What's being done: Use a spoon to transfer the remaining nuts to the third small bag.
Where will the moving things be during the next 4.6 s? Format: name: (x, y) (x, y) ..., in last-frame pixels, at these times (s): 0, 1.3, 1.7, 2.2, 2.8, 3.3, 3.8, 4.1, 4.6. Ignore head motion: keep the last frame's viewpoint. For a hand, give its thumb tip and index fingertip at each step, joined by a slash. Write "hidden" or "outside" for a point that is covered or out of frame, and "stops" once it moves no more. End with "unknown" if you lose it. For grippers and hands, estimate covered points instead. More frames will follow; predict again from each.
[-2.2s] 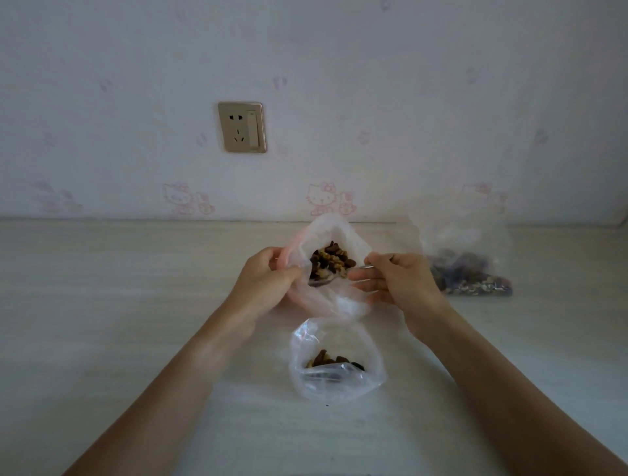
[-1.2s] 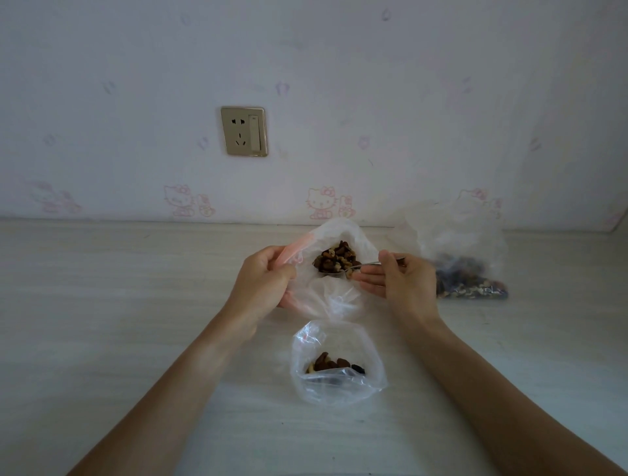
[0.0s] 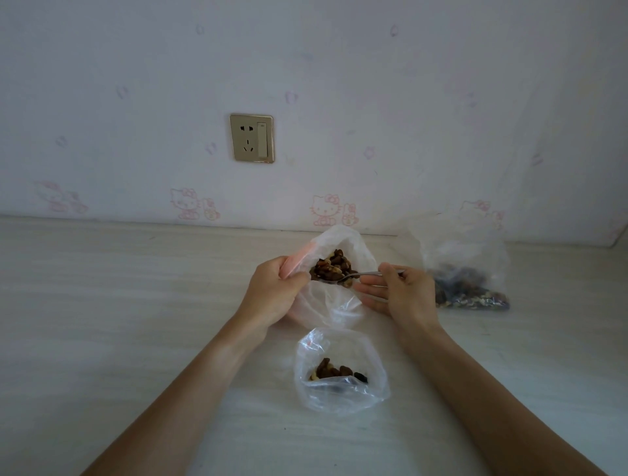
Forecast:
metal spoon: (365, 274) (401, 337) (399, 361) (397, 294) (377, 261) (377, 262) (373, 267) (368, 270) (376, 265)
small clear open plastic bag: (339, 371) (339, 371) (345, 358) (344, 365) stops
left hand: (304, 275)/(308, 275) (319, 335)/(312, 353) (319, 325)/(311, 340) (306, 296)/(297, 313) (331, 250)/(307, 258) (323, 252)/(309, 267) (325, 251)/(322, 263) (325, 253)/(327, 262) (313, 240)/(309, 234)
right hand: (384, 266)/(373, 271) (443, 314)/(422, 325) (430, 369)/(408, 355) (442, 278)/(424, 285) (398, 231)/(390, 248) (396, 240)/(388, 252) (396, 257)/(384, 265) (388, 260)/(376, 267) (405, 254)/(389, 261)

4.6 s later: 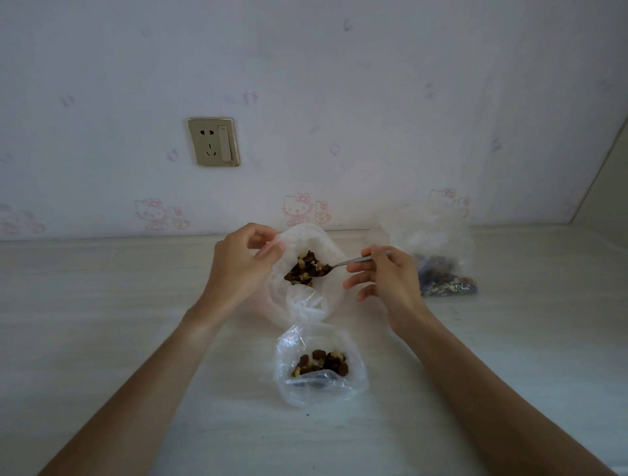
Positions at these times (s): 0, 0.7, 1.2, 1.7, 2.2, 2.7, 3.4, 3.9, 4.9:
metal spoon: (348, 262) (363, 298) (346, 355) (364, 271) (334, 274) (337, 269) (334, 270) (323, 270) (327, 267)
pink and white plastic bag of nuts: (304, 274) (304, 274) (304, 274) (304, 274) (299, 274) (296, 276) (292, 278) stops
left hand: (283, 243)/(279, 237) (296, 321)/(280, 344) (291, 330)/(287, 349) (257, 282)/(240, 317) (297, 293)/(265, 279) (278, 288)/(263, 274) (264, 272)/(266, 272) (273, 284)/(272, 277) (272, 276)/(279, 267)
right hand: (375, 249)/(361, 257) (407, 269)/(389, 286) (375, 339)/(358, 348) (404, 248)/(386, 264) (352, 246)/(346, 264) (358, 243)/(350, 257) (358, 249)/(349, 260) (340, 253)/(333, 262) (350, 256)/(339, 265)

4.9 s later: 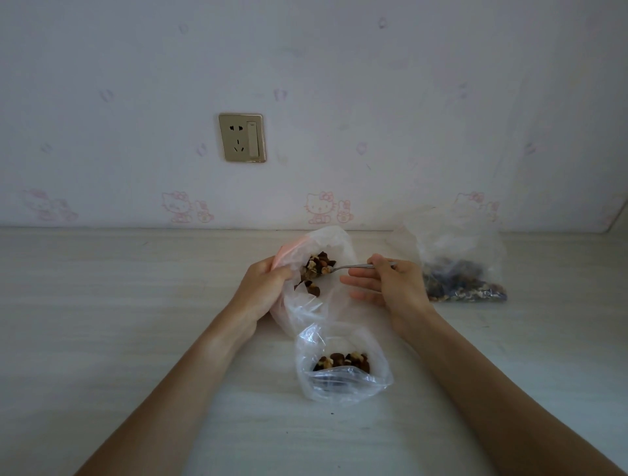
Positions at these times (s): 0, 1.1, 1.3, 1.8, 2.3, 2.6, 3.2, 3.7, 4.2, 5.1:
metal spoon: (350, 266) (401, 322) (407, 337) (403, 345) (383, 277) (345, 262) (342, 280) (346, 278) (344, 278) (343, 270)
left hand: (295, 272)/(303, 264) (316, 326)/(296, 358) (318, 334)/(313, 355) (317, 325)/(313, 344) (275, 269)/(249, 300) (295, 277)/(283, 291) (290, 283)/(269, 270) (303, 293)/(272, 280) (306, 305)/(273, 277) (313, 310)/(274, 278)
right hand: (375, 256)/(362, 265) (443, 285)/(421, 308) (442, 303)/(423, 322) (432, 332)/(415, 334) (419, 250)/(402, 270) (368, 232)/(357, 252) (360, 248)/(356, 271) (364, 246)/(359, 265) (358, 245)/(356, 268) (355, 253)/(350, 265)

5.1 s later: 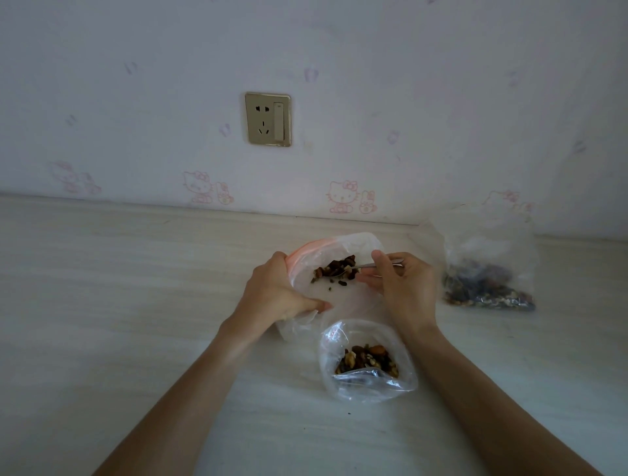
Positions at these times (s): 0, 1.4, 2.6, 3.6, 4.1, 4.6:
metal spoon: (365, 266) (381, 265) (411, 301) (382, 257) (384, 262) (386, 264)
small clear open plastic bag: (366, 361) (366, 361) (357, 351) stops
left hand: (332, 304)/(293, 268) (293, 265)/(276, 249) (320, 308)/(309, 325) (339, 237)/(320, 247) (344, 234)/(329, 250) (347, 235)/(330, 245)
right hand: (379, 250)/(373, 262) (404, 247)/(395, 257) (448, 277)/(432, 287) (394, 242)/(387, 259) (406, 249)/(389, 259) (411, 251)/(392, 263)

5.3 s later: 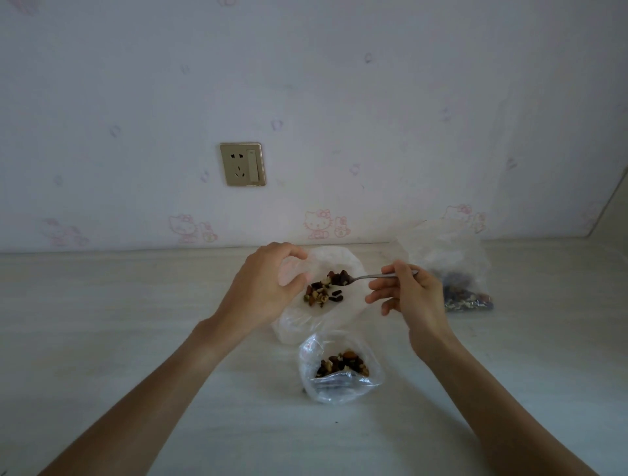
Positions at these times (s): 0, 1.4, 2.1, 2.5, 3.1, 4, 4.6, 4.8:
metal spoon: (371, 277) (379, 312) (361, 284) (364, 288) (354, 291) (357, 292) (374, 300) (382, 329)
left hand: (308, 274)/(306, 256) (305, 332)/(300, 347) (310, 275)/(284, 289) (295, 274)/(296, 279) (299, 268)/(308, 270) (301, 264)/(303, 269) (289, 295)/(285, 278) (303, 323)/(298, 322)
right hand: (397, 264)/(381, 275) (416, 290)/(396, 307) (381, 268)/(367, 280) (380, 277)/(367, 289) (372, 281)/(357, 290) (386, 283)/(368, 292) (414, 284)/(390, 298) (426, 307)/(400, 324)

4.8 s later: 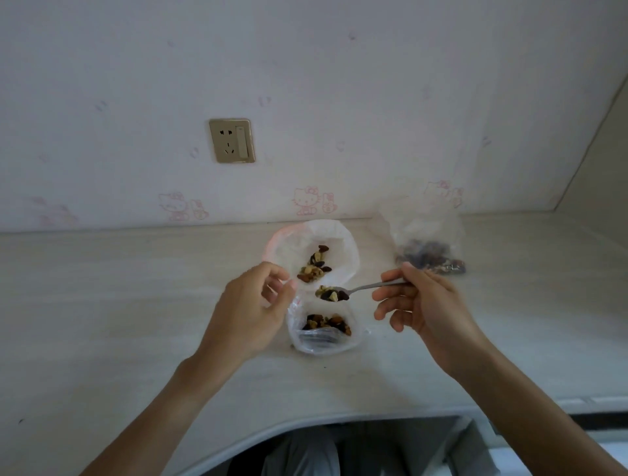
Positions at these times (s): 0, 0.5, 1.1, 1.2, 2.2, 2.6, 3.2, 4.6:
metal spoon: (365, 288) (353, 309) (365, 274) (363, 263) (344, 268) (345, 270) (344, 272) (363, 300)
left hand: (294, 282)/(290, 283) (299, 296)/(301, 307) (288, 272)/(268, 285) (281, 260)/(254, 266) (294, 253)/(298, 256) (289, 265)/(295, 248) (294, 266)/(300, 248) (300, 303)/(293, 324)
right hand: (404, 266)/(381, 282) (371, 304)/(358, 311) (405, 255)/(383, 271) (399, 247)/(378, 260) (364, 258)/(348, 267) (366, 258)/(348, 269) (369, 262)/(352, 273) (395, 276)/(373, 295)

